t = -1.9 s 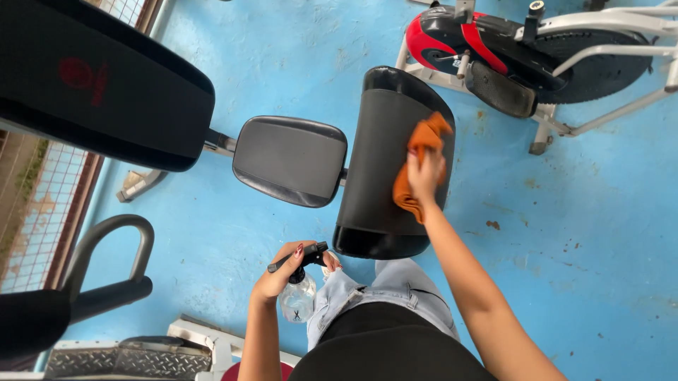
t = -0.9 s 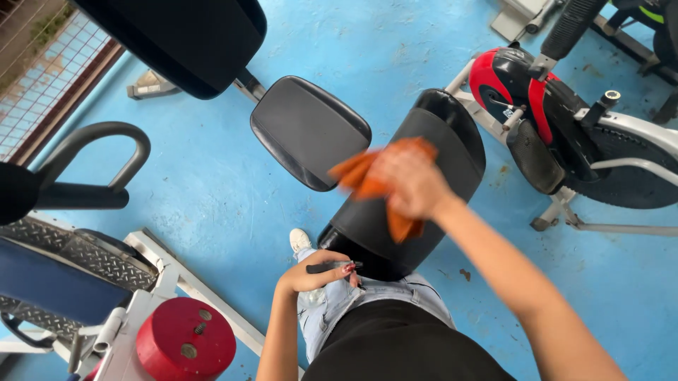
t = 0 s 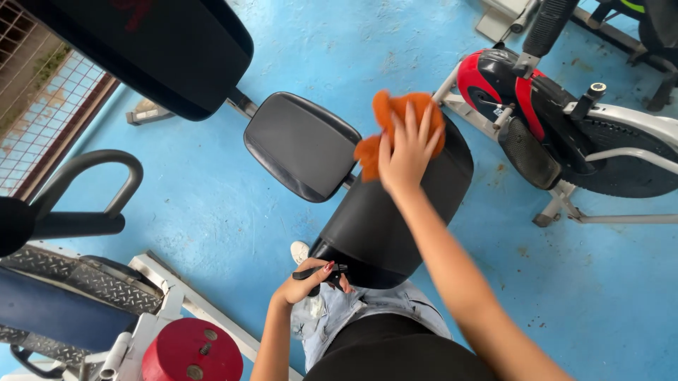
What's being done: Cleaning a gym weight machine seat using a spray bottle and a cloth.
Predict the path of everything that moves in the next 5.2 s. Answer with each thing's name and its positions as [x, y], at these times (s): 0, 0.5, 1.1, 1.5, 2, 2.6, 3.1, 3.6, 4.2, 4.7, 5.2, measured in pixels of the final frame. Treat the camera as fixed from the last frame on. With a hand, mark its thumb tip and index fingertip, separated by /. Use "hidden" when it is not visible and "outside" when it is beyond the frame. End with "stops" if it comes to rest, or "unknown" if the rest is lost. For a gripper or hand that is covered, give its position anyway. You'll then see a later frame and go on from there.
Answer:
orange cloth: [399, 132] [418, 133] [398, 158] [436, 221] [420, 190] [374, 200] [388, 216] [409, 254] [400, 221] [433, 218] [449, 141]
clear spray bottle with black trigger: [316, 290] [321, 289] [318, 292] [313, 293] [303, 275] [237, 240] [222, 219] [219, 225] [237, 226] [266, 220] [311, 229]
left hand: [344, 263]/[351, 285] [342, 265]/[351, 289] [335, 263]/[346, 288] [333, 263]/[343, 287] [345, 270]/[354, 259] [248, 208]/[277, 229] [225, 186]/[254, 219] [220, 187]/[247, 219] [232, 175]/[260, 208] [249, 166]/[280, 196] [299, 173]/[324, 202]
right hand: [387, 133]/[391, 117] [420, 122]/[437, 98] [381, 171]/[394, 148] [433, 233]/[438, 213] [406, 191]/[420, 172] [363, 204]/[382, 185] [365, 214]/[395, 205] [409, 241]/[428, 241] [395, 209]/[416, 203] [435, 209]/[452, 211] [439, 153]/[454, 135]

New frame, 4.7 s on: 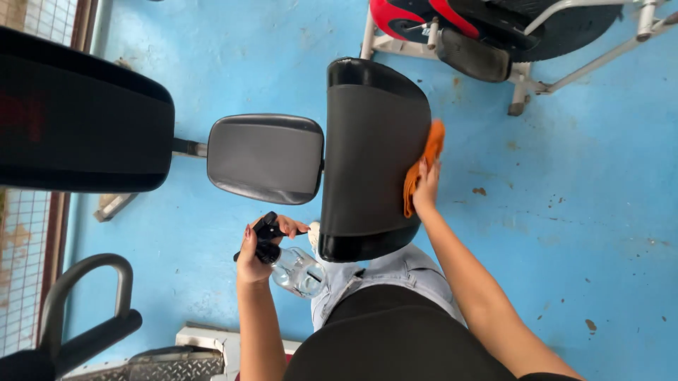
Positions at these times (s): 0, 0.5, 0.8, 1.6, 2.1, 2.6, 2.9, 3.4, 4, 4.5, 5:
orange cloth: [423, 167] [398, 96] [433, 156] [410, 172] [347, 76] [330, 202] [347, 82] [375, 144] [367, 203] [386, 121] [424, 97]
clear spray bottle with black trigger: [288, 262] [331, 246] [339, 242] [322, 258] [276, 279] [242, 270] [244, 283] [285, 265] [325, 245] [335, 251] [330, 258]
left hand: [246, 228]/[287, 234] [291, 206]/[326, 216] [300, 205]/[334, 214] [257, 237]/[301, 232] [253, 245]/[281, 249] [223, 239]/[262, 241] [224, 251]/[261, 255] [242, 244]/[283, 240] [269, 228]/[312, 223] [275, 243]/[316, 231] [271, 240]/[315, 235]
right hand: [420, 159]/[435, 151] [396, 111]/[400, 88] [423, 150]/[436, 138] [393, 186]/[402, 160] [338, 93]/[329, 72] [344, 223]/[321, 200] [331, 101]/[333, 70] [391, 169]/[381, 138] [396, 223]/[374, 212] [372, 161]/[366, 131] [412, 115]/[418, 100]

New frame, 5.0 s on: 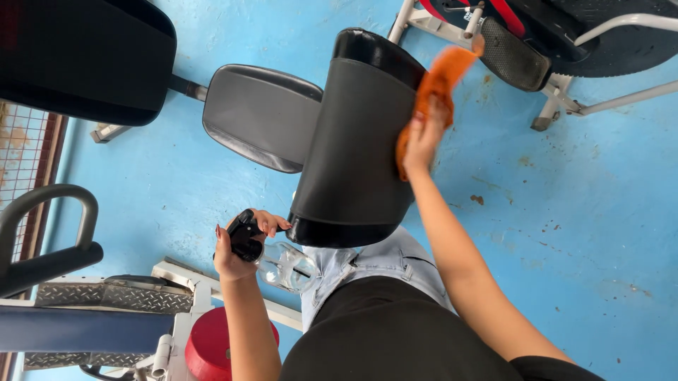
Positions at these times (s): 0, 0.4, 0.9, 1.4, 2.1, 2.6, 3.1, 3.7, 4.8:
orange cloth: [434, 104] [439, 192] [379, 158] [389, 126] [399, 204] [344, 218] [316, 184] [363, 105] [355, 121]
clear spray bottle with black trigger: [275, 259] [236, 247] [204, 241] [190, 254] [199, 236] [212, 225] [227, 228] [247, 248] [243, 270]
left hand: [218, 229]/[267, 232] [171, 213]/[226, 217] [149, 195]/[203, 208] [137, 215]/[195, 225] [160, 189]/[212, 212] [174, 176]/[226, 201] [179, 181]/[234, 200] [180, 223]/[237, 224] [176, 251]/[230, 241]
right hand: [416, 120]/[427, 104] [462, 186]/[451, 182] [418, 184]/[420, 165] [383, 104]/[402, 80] [405, 187]/[424, 178] [336, 245]/[334, 219] [291, 225]/[290, 196] [326, 143]/[332, 103] [349, 159]/[339, 129]

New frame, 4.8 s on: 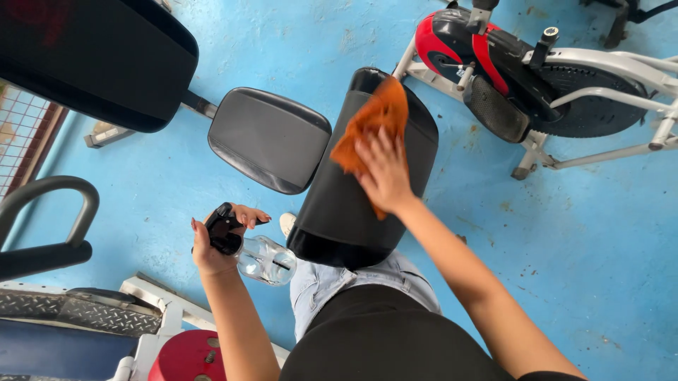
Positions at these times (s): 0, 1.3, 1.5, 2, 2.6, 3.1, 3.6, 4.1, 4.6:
orange cloth: [374, 135] [324, 115] [353, 88] [348, 101] [344, 80] [307, 177] [337, 147] [392, 128] [415, 149]
clear spray bottle with black trigger: [254, 253] [175, 238] [173, 242] [173, 249] [184, 247] [183, 228] [195, 226] [200, 219] [200, 214]
left hand: [194, 222]/[246, 223] [106, 211]/[164, 210] [103, 217]/[157, 215] [102, 230]/[162, 222] [113, 221]/[168, 216] [116, 189]/[174, 193] [143, 176]/[197, 189] [155, 168]/[207, 186] [167, 161]/[214, 184]
right hand: [362, 169]/[360, 139] [305, 141]/[297, 118] [315, 114]/[324, 107] [306, 116]/[332, 112] [308, 92]/[318, 84] [309, 203]/[296, 176] [320, 199]/[319, 167] [373, 137]/[394, 116] [394, 168]/[405, 156]

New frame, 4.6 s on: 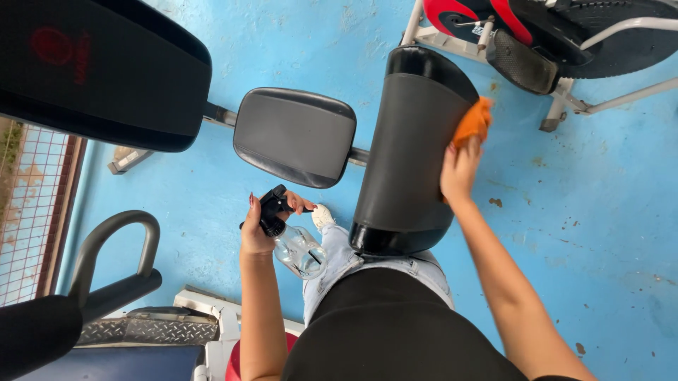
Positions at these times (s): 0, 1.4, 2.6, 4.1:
orange cloth: [469, 129] [452, 116] [413, 150] [406, 105]
clear spray bottle with black trigger: [291, 242] [330, 264] [309, 268] [306, 300]
left hand: [250, 198]/[295, 209] [290, 217]/[332, 229] [264, 232]/[309, 236] [281, 283]/[320, 280]
right hand: [450, 152]/[458, 138] [432, 146]/[444, 120] [393, 129]/[440, 104] [366, 143]/[384, 127]

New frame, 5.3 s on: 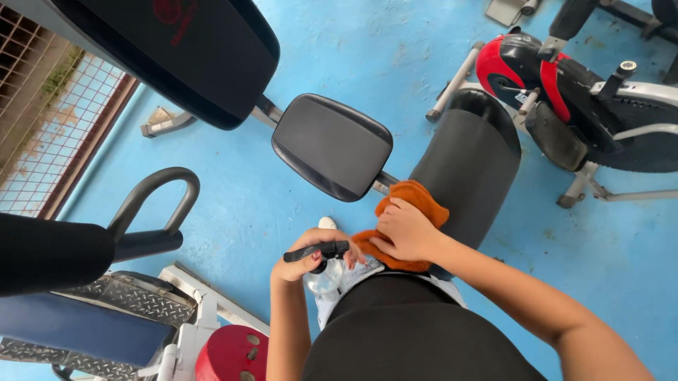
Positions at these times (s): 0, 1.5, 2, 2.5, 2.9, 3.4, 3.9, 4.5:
orange cloth: [405, 222] [442, 225] [468, 252] [470, 244] [435, 180] [478, 214] [478, 139] [454, 149]
clear spray bottle with black trigger: [322, 269] [413, 220] [421, 211] [426, 218] [439, 219] [460, 216] [468, 214] [465, 222]
left hand: [320, 256]/[353, 265] [400, 221]/[408, 207] [405, 198]/[413, 194] [423, 209]/[424, 206] [433, 214]/[430, 206] [455, 208]/[448, 202] [464, 208]/[455, 200] [463, 214]/[455, 203]
right hand: [374, 236]/[385, 227] [433, 222]/[449, 212] [492, 238]/[507, 238] [492, 237]/[500, 218] [413, 183]/[419, 156] [437, 219]/[486, 204] [498, 128]/[515, 109] [440, 152]/[450, 126]

